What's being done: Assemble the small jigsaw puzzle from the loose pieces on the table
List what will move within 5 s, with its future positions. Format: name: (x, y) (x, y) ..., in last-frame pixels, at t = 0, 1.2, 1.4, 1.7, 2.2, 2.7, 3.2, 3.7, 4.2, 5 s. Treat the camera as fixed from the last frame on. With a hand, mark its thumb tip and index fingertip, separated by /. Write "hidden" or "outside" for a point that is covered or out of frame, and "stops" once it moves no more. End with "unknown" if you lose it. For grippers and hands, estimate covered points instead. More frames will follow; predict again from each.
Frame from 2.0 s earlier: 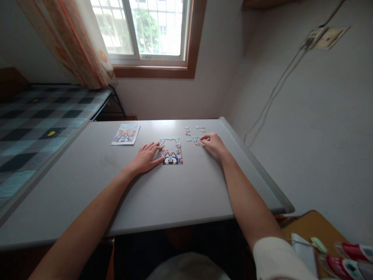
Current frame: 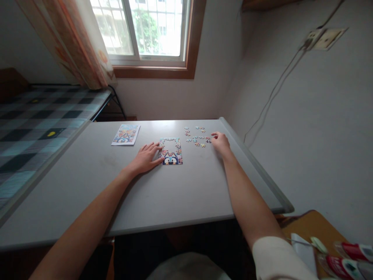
small dark jigsaw piece: (209, 142) (208, 141) (207, 141) (207, 142) (205, 140) (200, 137) (199, 137) (198, 137) (200, 137) (170, 144)
right hand: (214, 139)/(210, 136) (209, 141)/(208, 140) (208, 143)/(208, 142) (208, 144)/(208, 143) (206, 142)/(204, 139) (200, 136)/(201, 136) (200, 135)/(201, 135) (199, 135)/(202, 135) (197, 135)/(199, 136) (170, 144)/(168, 144)

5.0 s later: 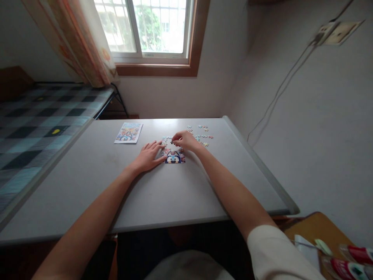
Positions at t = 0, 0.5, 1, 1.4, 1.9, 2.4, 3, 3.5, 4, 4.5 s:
small dark jigsaw piece: (173, 142) (172, 148) (172, 149) (173, 149) (172, 149) (173, 146) (186, 136) (181, 145) stops
right hand: (173, 143)/(171, 143) (174, 148)/(171, 148) (173, 148)/(171, 149) (173, 148)/(171, 148) (172, 148)/(171, 149) (174, 146)/(172, 147) (185, 136)/(184, 138) (181, 147)/(180, 147) stops

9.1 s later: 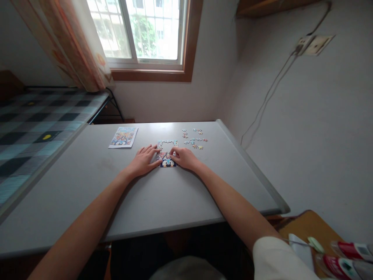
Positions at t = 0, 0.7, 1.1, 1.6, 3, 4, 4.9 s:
right hand: (170, 156)/(171, 156) (170, 156)/(171, 156) (170, 156)/(171, 156) (171, 156)/(171, 156) (208, 141)/(206, 141) (194, 136)/(192, 135) (186, 135)/(187, 134)

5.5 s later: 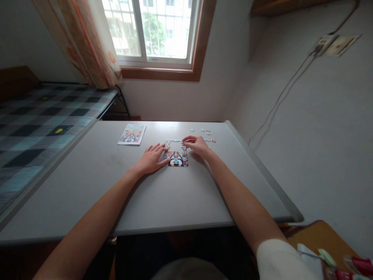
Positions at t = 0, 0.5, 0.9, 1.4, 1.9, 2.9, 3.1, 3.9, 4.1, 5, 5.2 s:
small multicolored jigsaw piece: (183, 142) (181, 149) (181, 151) (180, 151) (181, 151) hidden hidden hidden hidden hidden hidden
right hand: (183, 144)/(182, 142) (181, 150)/(181, 149) (181, 152)/(180, 151) (181, 152)/(180, 152) (181, 152)/(180, 152) (189, 146)/(186, 147) (188, 147)/(185, 148) (187, 148)/(184, 148) (187, 147)/(184, 148) (187, 147)/(184, 148) (194, 141)/(190, 140)

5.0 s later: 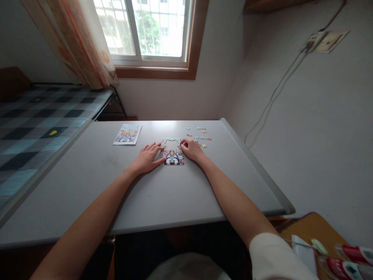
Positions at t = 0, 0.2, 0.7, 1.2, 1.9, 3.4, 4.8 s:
right hand: (183, 146)/(180, 146) (189, 139)/(186, 138) (212, 136)/(209, 136) (211, 137)/(209, 137) (210, 137)/(208, 137) (196, 145)/(199, 144) (193, 140)/(194, 140)

